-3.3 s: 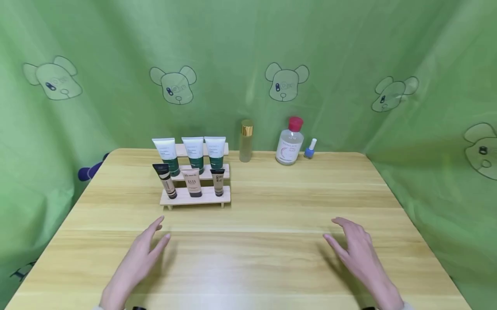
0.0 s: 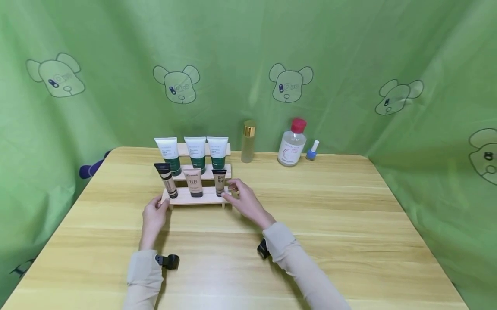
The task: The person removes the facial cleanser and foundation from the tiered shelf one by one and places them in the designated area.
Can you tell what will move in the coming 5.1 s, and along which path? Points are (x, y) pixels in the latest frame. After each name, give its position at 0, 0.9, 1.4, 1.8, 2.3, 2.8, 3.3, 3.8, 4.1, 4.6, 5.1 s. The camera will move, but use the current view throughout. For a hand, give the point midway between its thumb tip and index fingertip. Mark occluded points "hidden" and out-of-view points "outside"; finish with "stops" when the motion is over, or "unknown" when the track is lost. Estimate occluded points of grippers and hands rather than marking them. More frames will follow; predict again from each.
small tan foundation tube: (220, 183) (221, 182) (230, 182) (234, 184) (253, 182) (275, 179) (293, 178) (308, 178) (313, 182) (319, 184) (322, 186)
right hand: (238, 187) (232, 187) (240, 187) (244, 190) (261, 189) (283, 187) (302, 185) (318, 184) (323, 188) (330, 190) (334, 192)

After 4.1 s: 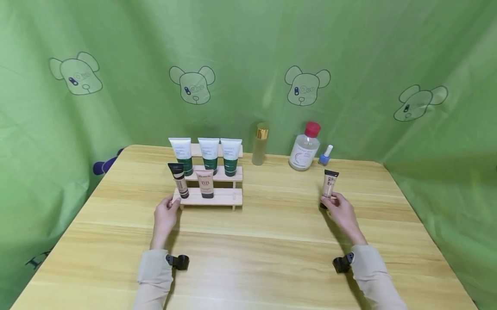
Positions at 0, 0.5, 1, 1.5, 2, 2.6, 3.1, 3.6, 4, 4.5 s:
small tan foundation tube: (328, 188) (333, 191) (337, 193) stops
right hand: (336, 194) (344, 197) (348, 198) (348, 197) (349, 196) (353, 199) (354, 194) (335, 191) (316, 190) (295, 189)

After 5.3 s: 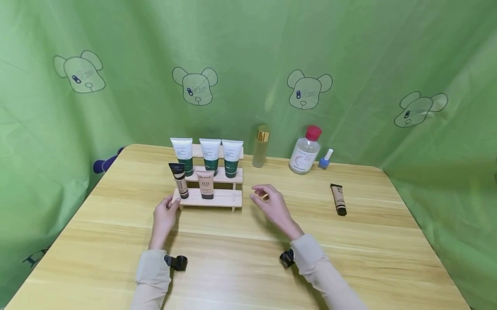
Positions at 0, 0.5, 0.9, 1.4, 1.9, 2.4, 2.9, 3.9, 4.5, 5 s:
pink BB cream tube: (206, 184) (206, 184) (206, 184) (206, 184) (206, 185) (206, 185) (210, 189) (244, 194) (263, 196) (283, 196)
right hand: (264, 192) (249, 193) (238, 193) (228, 189) (220, 187) (220, 189) (224, 193) (255, 200) (274, 201) (295, 201)

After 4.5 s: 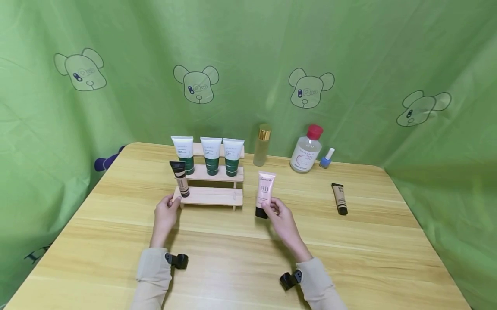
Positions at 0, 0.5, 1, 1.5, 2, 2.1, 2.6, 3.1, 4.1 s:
pink BB cream tube: (264, 195) (284, 196) (302, 194) (309, 193) stops
right hand: (275, 200) (296, 200) (313, 197) (320, 195) (322, 195) (322, 196) (322, 201) (324, 201) (275, 200)

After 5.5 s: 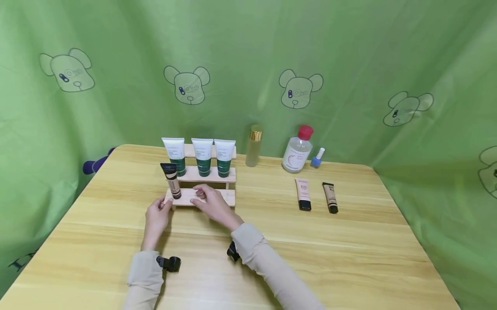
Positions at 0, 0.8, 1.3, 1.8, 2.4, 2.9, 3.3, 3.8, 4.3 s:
black and beige foundation tube: (172, 181) (172, 181) (172, 181) (172, 181) (174, 182) (183, 186) (195, 187) (212, 189) (219, 190)
right hand: (205, 193) (192, 187) (189, 187) (188, 188) (189, 189) (195, 194) (207, 197) (222, 198) (229, 199)

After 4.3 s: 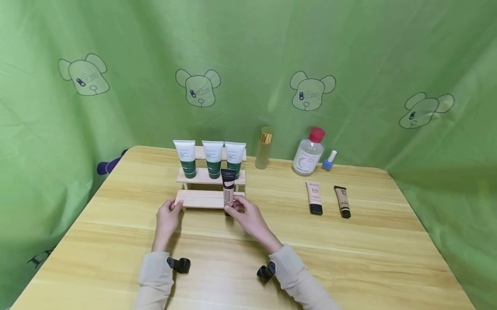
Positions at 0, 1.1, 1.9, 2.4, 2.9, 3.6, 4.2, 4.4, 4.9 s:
black and beige foundation tube: (228, 192) (270, 184) (285, 192) stops
right hand: (239, 201) (278, 196) (295, 199) (295, 201) (296, 198) (300, 203) (296, 199) (287, 196) (268, 182)

